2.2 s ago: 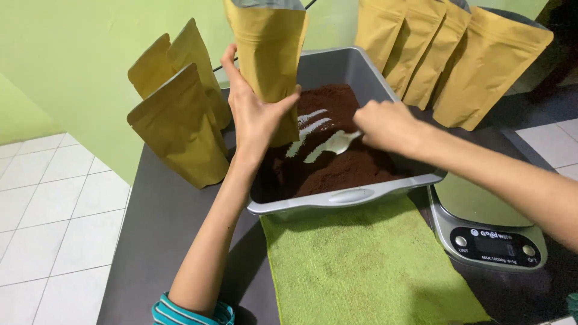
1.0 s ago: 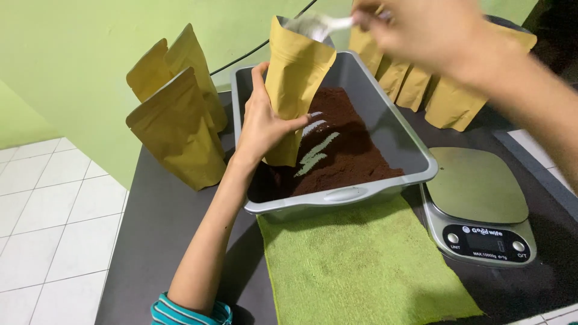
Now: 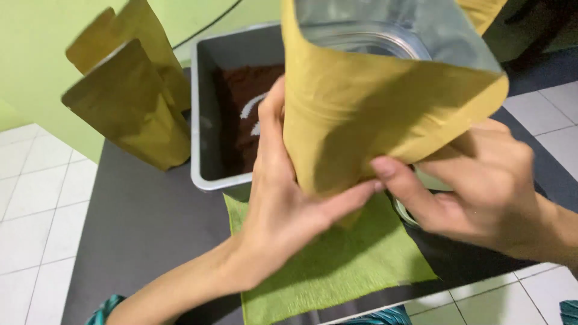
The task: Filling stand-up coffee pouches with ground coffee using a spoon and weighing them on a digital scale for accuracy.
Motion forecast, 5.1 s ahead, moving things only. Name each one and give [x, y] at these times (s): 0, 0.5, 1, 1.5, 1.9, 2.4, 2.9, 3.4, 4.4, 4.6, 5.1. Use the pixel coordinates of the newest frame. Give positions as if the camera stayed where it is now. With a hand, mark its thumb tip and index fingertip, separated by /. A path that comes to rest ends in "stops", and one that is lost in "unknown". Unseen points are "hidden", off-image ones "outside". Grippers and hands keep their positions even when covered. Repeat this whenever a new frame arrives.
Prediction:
white plastic spoon: [357, 126] [370, 144] stops
yellow-brown stand-up pouch: [370, 113] [343, 221] [444, 173] [498, 85] [482, 86] [482, 86] [482, 86] [477, 88] [348, 217] [349, 220] [354, 233]
left hand: [374, 183]/[293, 74] [335, 282]/[295, 198] [377, 189]/[385, 184] [449, 93]/[446, 92] [416, 89]/[395, 70] [420, 90]/[399, 71] [427, 91]/[407, 72] [436, 94]/[439, 86] [324, 287]/[301, 198] [345, 276]/[342, 212] [332, 248]/[340, 239]
right hand: [377, 167]/[393, 157] [377, 256]/[372, 225] [468, 220]/[464, 201] [507, 119]/[506, 121] outside/[567, 76] [574, 89]/[560, 82] [560, 93]/[544, 89] [499, 119]/[500, 122] [376, 275]/[360, 200] [357, 265]/[348, 210] [380, 223]/[381, 222]

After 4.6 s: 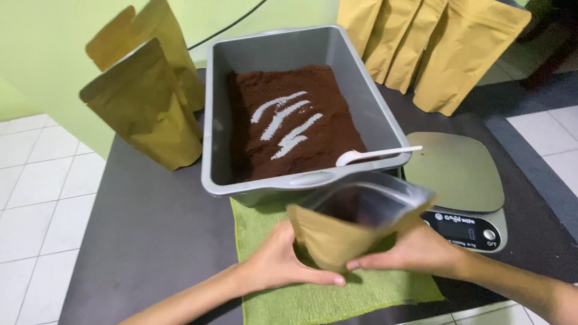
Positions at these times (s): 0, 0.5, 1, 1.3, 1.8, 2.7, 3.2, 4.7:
yellow-brown stand-up pouch: [348, 226] [352, 239] [346, 228] [351, 244] [348, 239] [351, 242] [346, 250] [288, 278]
left hand: [341, 281]/[341, 217] [330, 253]/[338, 244] [314, 222]/[306, 240] [348, 245]/[348, 216] [327, 229]/[305, 231] [321, 224]/[341, 217] [334, 228]/[353, 221] [224, 265]/[243, 236]
right hand: [354, 271]/[348, 216] [379, 230]/[380, 229] [361, 241]/[352, 225] [373, 247]/[374, 219] [405, 218]/[405, 207] [384, 208]/[384, 212] [355, 225]/[355, 218] [329, 237]/[325, 231]

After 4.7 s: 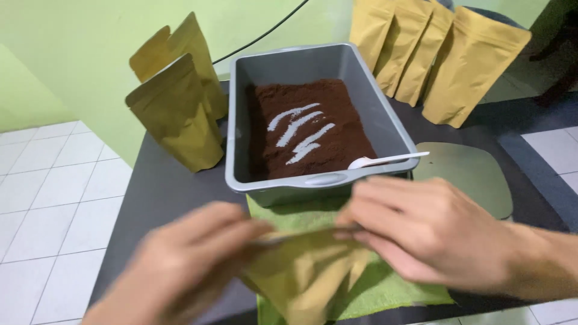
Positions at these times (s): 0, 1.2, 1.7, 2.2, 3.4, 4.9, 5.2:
white plastic spoon: [388, 160] [388, 160] [388, 160] [388, 160] [335, 83] [333, 91] [344, 104]
yellow-brown stand-up pouch: [307, 271] [166, 148] stops
yellow-brown stand-up pouch: [471, 68] hidden [468, 74] [423, 29] [262, 25] [271, 38] [271, 36]
left hand: [252, 253]/[268, 229] [103, 117]/[3, 55] [367, 116]/[368, 90] [394, 128]/outside [288, 45]/outside [294, 55]/[206, 4] [294, 56]/[209, 5]

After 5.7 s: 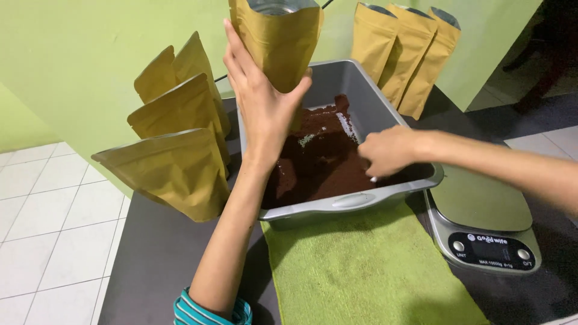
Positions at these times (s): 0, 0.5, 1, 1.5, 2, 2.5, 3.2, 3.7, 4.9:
white plastic spoon: [373, 178] [331, 149] [317, 190] [326, 113] [286, 153] [313, 165] [352, 182] [336, 101] hidden
yellow-brown stand-up pouch: [280, 52] [273, 47] [263, 42] [262, 41] [262, 43] [264, 48] stops
left hand: [307, 72]/[223, 23] [305, 70]/[215, 20] [301, 55]/[199, 16] [302, 58]/[199, 19] [303, 59]/[203, 21] [303, 60]/[205, 22] [304, 60]/[207, 22] [308, 68]/[212, 23] [304, 58]/[205, 22]
right hand: [372, 167]/[382, 168] [339, 142]/[338, 150] [331, 173]/[328, 174] [333, 110]/[334, 113] [295, 156]/[289, 148] [360, 155]/[362, 155] [365, 165]/[357, 170] [349, 89]/[348, 97] [314, 118]/[313, 121]

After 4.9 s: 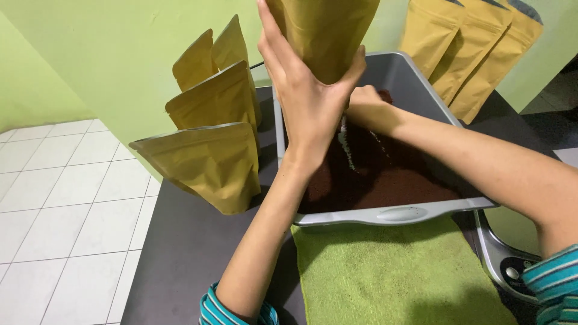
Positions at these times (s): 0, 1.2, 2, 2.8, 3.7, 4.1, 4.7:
white plastic spoon: hidden [404, 175] [375, 98] [350, 176] [451, 106] [465, 49] [435, 28]
yellow-brown stand-up pouch: [323, 38] [329, 40] [322, 46] [347, 65] [346, 91] [361, 102] [349, 92]
left hand: [361, 50]/[257, 4] [365, 49]/[269, 2] [362, 53]/[266, 8] [378, 71]/[299, 18] [363, 111]/[330, 60] [369, 132]/[348, 64] [366, 114]/[325, 55]
right hand: [350, 114]/[349, 117] [395, 188]/[392, 192] [392, 106]/[391, 103] [362, 170]/[356, 175] [473, 96]/[466, 113] [486, 39]/[485, 65] [464, 32]/[459, 37]

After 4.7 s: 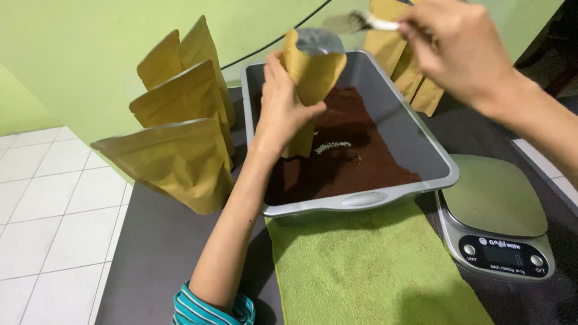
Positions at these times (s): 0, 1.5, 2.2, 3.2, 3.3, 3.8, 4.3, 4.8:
white plastic spoon: [381, 24] [352, 161] [426, 46] [367, 75] [359, 91] [310, 107] [318, 164] [355, 158]
yellow-brown stand-up pouch: [310, 86] [304, 69] [318, 94] [286, 59] [282, 50] [282, 44] [292, 52] [307, 80]
left hand: [327, 106]/[285, 51] [322, 86]/[276, 38] [332, 121]/[303, 61] [310, 77]/[253, 33] [304, 67]/[242, 24] [304, 57]/[233, 15] [316, 72]/[257, 22] [324, 95]/[286, 47]
right hand: [405, 27]/[401, 32] [354, 154]/[360, 166] [439, 43]/[437, 56] [395, 74]/[392, 81] [376, 87]/[372, 88] [316, 110]/[313, 108] [326, 157]/[315, 165] [353, 152]/[356, 163]

